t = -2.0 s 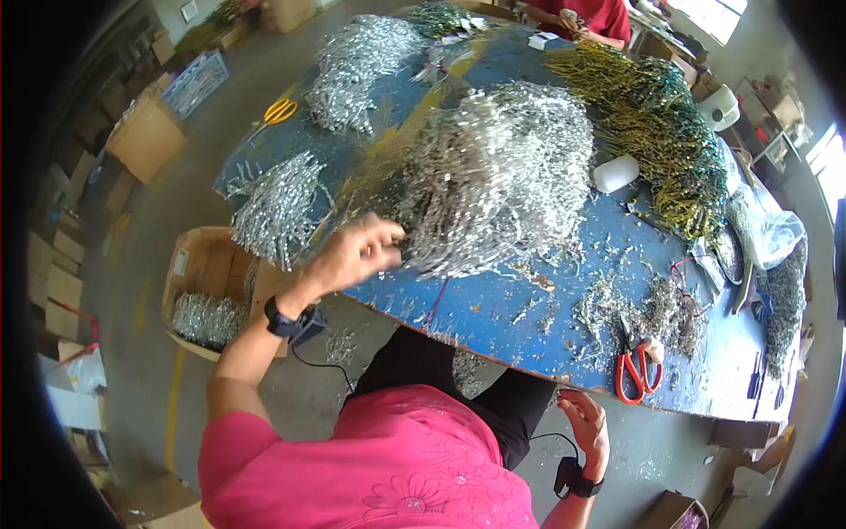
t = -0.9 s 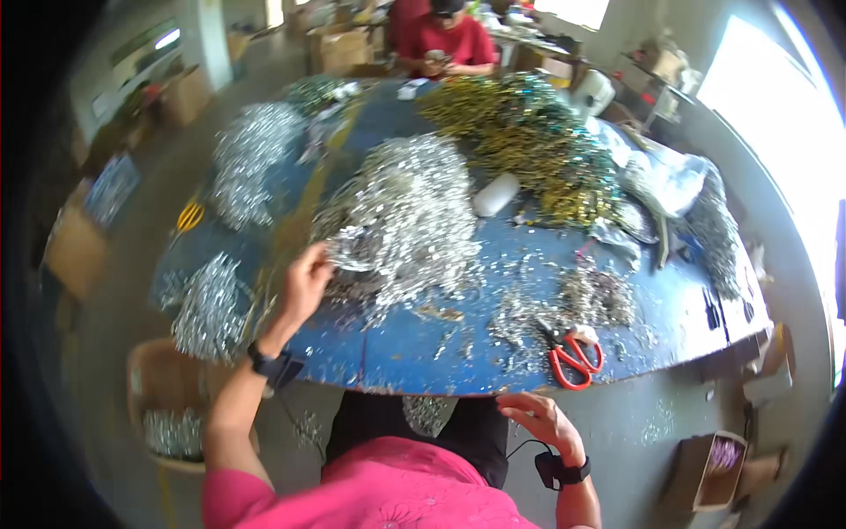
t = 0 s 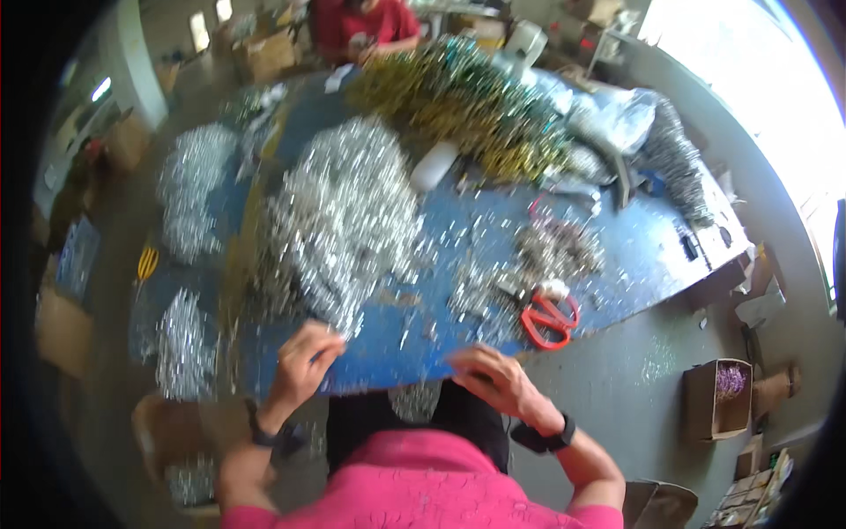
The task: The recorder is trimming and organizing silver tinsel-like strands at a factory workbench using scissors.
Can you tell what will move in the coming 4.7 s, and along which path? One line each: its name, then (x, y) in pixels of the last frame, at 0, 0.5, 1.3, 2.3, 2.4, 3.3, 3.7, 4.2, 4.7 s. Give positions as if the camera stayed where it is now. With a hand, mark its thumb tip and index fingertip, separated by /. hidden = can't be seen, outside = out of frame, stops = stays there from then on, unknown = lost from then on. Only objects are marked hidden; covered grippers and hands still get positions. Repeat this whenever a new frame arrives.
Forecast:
small bundle of silver tinsel strands: (337, 311) (387, 326) (483, 350) (415, 354) (418, 354) (393, 352) (391, 354) (395, 354) (387, 356)
left hand: (337, 349)/(337, 343) (368, 354)/(367, 332) (330, 304)/(319, 266) (363, 337)/(368, 327) (362, 338)/(365, 328) (330, 356)/(333, 351) (321, 358)/(331, 354) (313, 358)/(321, 348) (439, 365)/(437, 341)
right hand: (460, 384)/(453, 360) (388, 338)/(362, 322) (558, 352)/(541, 331) (463, 388)/(454, 371) (470, 380)/(460, 362) (460, 357)/(451, 335) (463, 355)/(455, 338) (569, 321)/(574, 305) (549, 327)/(557, 308)

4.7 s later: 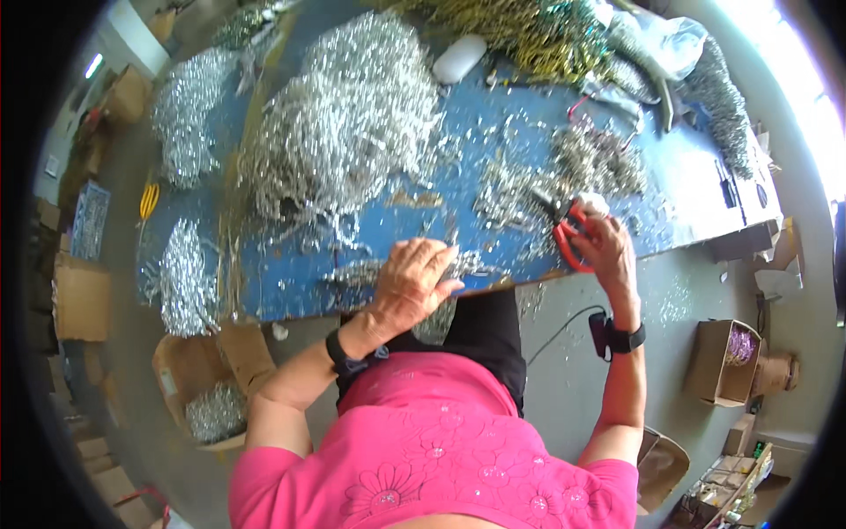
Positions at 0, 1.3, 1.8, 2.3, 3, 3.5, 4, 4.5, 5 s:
red-handled scissors: (566, 225) (487, 330) (486, 324) (491, 328) (496, 320) (480, 325) (487, 309) (475, 286) (470, 278)
small bundle of silver tinsel strands: (397, 271) (401, 272) (401, 271) (393, 272) (379, 263) (376, 262) (385, 264) (394, 278) (390, 270)
left hand: (456, 280)/(454, 253) (457, 277)/(461, 266) (457, 276)/(462, 266) (450, 277)/(455, 269) (437, 260)/(436, 250) (435, 247)/(434, 250) (444, 252)/(433, 266) (454, 280)/(450, 284) (456, 276)/(449, 280)
right hand: (579, 242)/(589, 221) (471, 356)/(481, 318) (477, 335)/(485, 330) (476, 349)/(488, 330) (483, 337)/(488, 327) (468, 353)/(487, 321) (473, 333)/(500, 300) (466, 301)/(487, 278) (465, 290)/(485, 272)

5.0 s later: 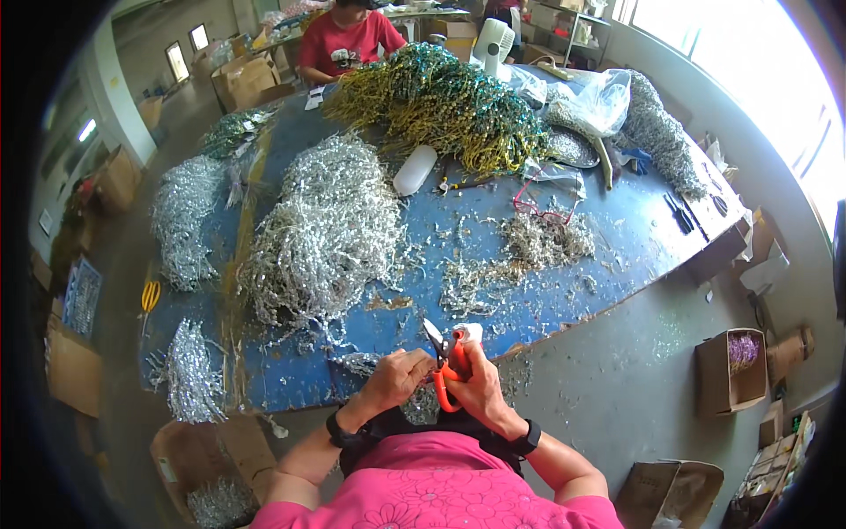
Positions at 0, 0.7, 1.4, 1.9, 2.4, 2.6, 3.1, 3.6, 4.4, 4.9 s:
red-handled scissors: (446, 364) (448, 357) (473, 383) (463, 388) (461, 397) (462, 389) (504, 388) (505, 389) (510, 382) (496, 399)
small bundle of silver tinsel strands: (375, 365) (373, 361) (357, 358) (364, 353) (374, 368) (375, 360) (385, 351) (396, 349) (380, 341) (375, 348)
left hand: (432, 364)/(428, 368) (433, 367)/(435, 358) (413, 346)/(414, 345) (421, 342)/(424, 342) (430, 358)/(433, 357) (432, 353)/(433, 355) (406, 327)/(411, 314) (403, 386)/(400, 337) (382, 354)/(379, 332) (414, 347)/(414, 339)
right hand: (443, 375)/(457, 356) (444, 370)/(452, 349) (457, 406)/(467, 366) (450, 422)/(474, 379) (446, 418)/(471, 388) (452, 406)/(474, 388) (487, 398)/(489, 377) (488, 399)/(500, 383) (497, 406)/(498, 384) (484, 423)/(484, 401)

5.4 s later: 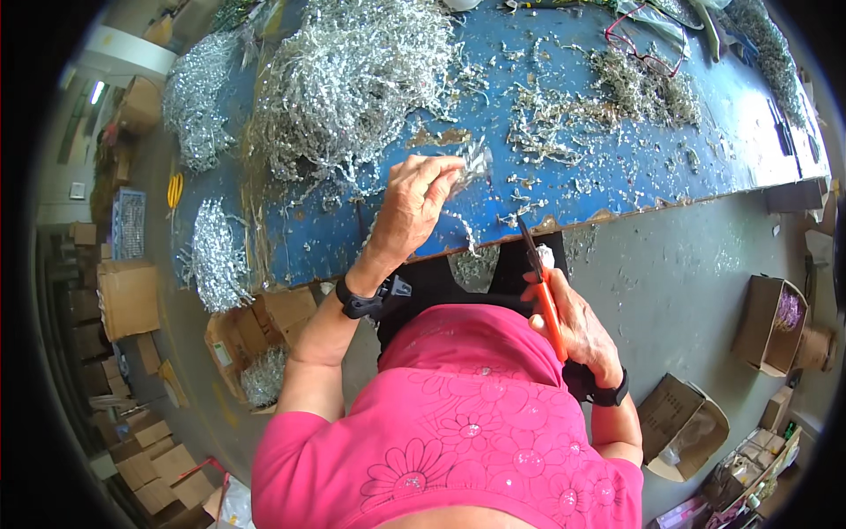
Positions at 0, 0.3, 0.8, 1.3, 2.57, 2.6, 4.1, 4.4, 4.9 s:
red-handled scissors: (542, 284) (556, 279) (532, 281) (526, 274) (584, 262) (583, 262) (619, 201) (609, 190) (614, 188)
small bundle of silver tinsel strands: (430, 189) (425, 186) (428, 188) (427, 192) (424, 203) (423, 204) (423, 201) (422, 202) (417, 249)
left hand: (454, 178)/(457, 171) (468, 183)/(470, 173) (473, 196)/(478, 188) (482, 212)/(486, 203) (457, 205)/(457, 174) (458, 201)/(456, 173) (369, 233)/(361, 216) (368, 233)/(359, 214) (390, 271)/(382, 247)
right hand: (523, 321)/(538, 284) (536, 311)/(553, 282) (512, 319)/(538, 274) (505, 305)/(528, 264) (563, 283)/(582, 261) (561, 283)/(581, 259) (611, 220)/(641, 177) (606, 209)/(631, 161) (459, 247)/(436, 205)

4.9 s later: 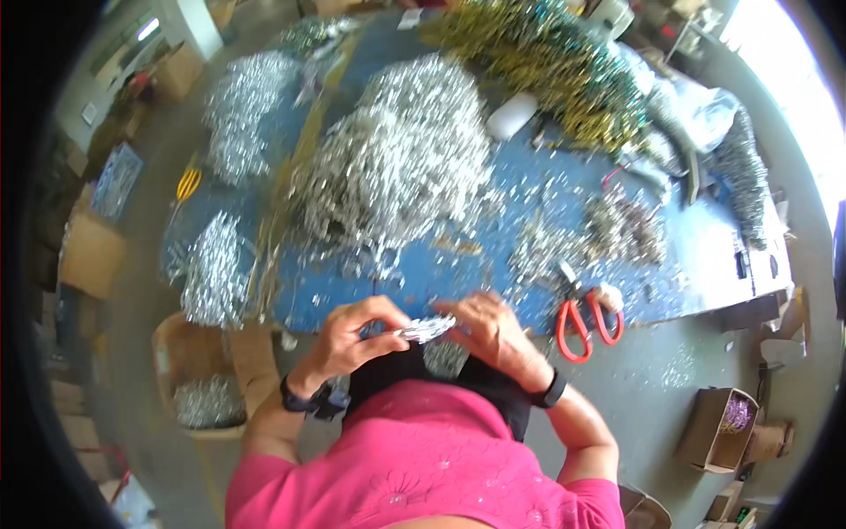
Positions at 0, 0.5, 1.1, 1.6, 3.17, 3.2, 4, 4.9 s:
red-handled scissors: (583, 311) (583, 311) (583, 311) (583, 311) (583, 311) (583, 311) (577, 306) (510, 362)
small bundle of silver tinsel strands: (423, 328) (404, 334) (401, 304) (398, 311) (428, 310) (430, 310) (422, 306) (426, 302)
left hand: (402, 340)/(400, 320) (345, 318)/(337, 305) (343, 275)/(344, 268) (338, 284)/(339, 271) (358, 308)/(360, 303) (356, 309)/(359, 303) (477, 311)/(477, 297) (479, 305)/(479, 298)
right hand: (452, 334)/(445, 297) (458, 366)/(453, 343) (507, 320)/(494, 314) (485, 327)/(488, 314) (505, 317)/(507, 297) (513, 317)/(517, 298) (575, 325)/(600, 297) (498, 382)/(509, 363)

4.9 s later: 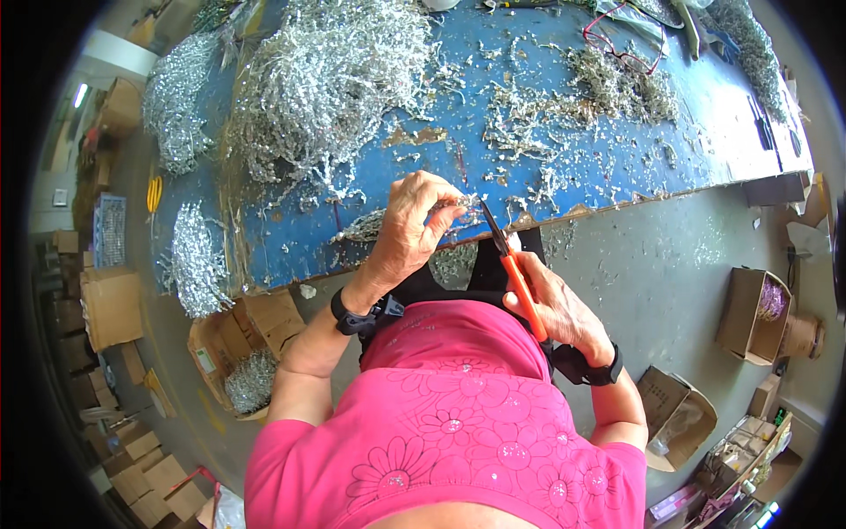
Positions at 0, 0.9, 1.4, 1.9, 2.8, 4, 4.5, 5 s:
red-handled scissors: (512, 268) (602, 167) (608, 168) stops
black pouch with cables: hidden hidden hidden hidden (520, 438) hidden (517, 488) (469, 473)
left hand: (456, 208)/(452, 200) (229, 245)/(227, 230) (279, 212)/(289, 196) (240, 272)/(252, 262) (316, 179)/(324, 178) unknown
right hand: (499, 298)/(513, 269) (599, 186)/(615, 157) (747, 128)/(753, 115) (656, 289)/(660, 282) (518, 421)/(524, 451) (650, 375)/(655, 371) (551, 454)/(546, 456) (481, 480)/(481, 485)

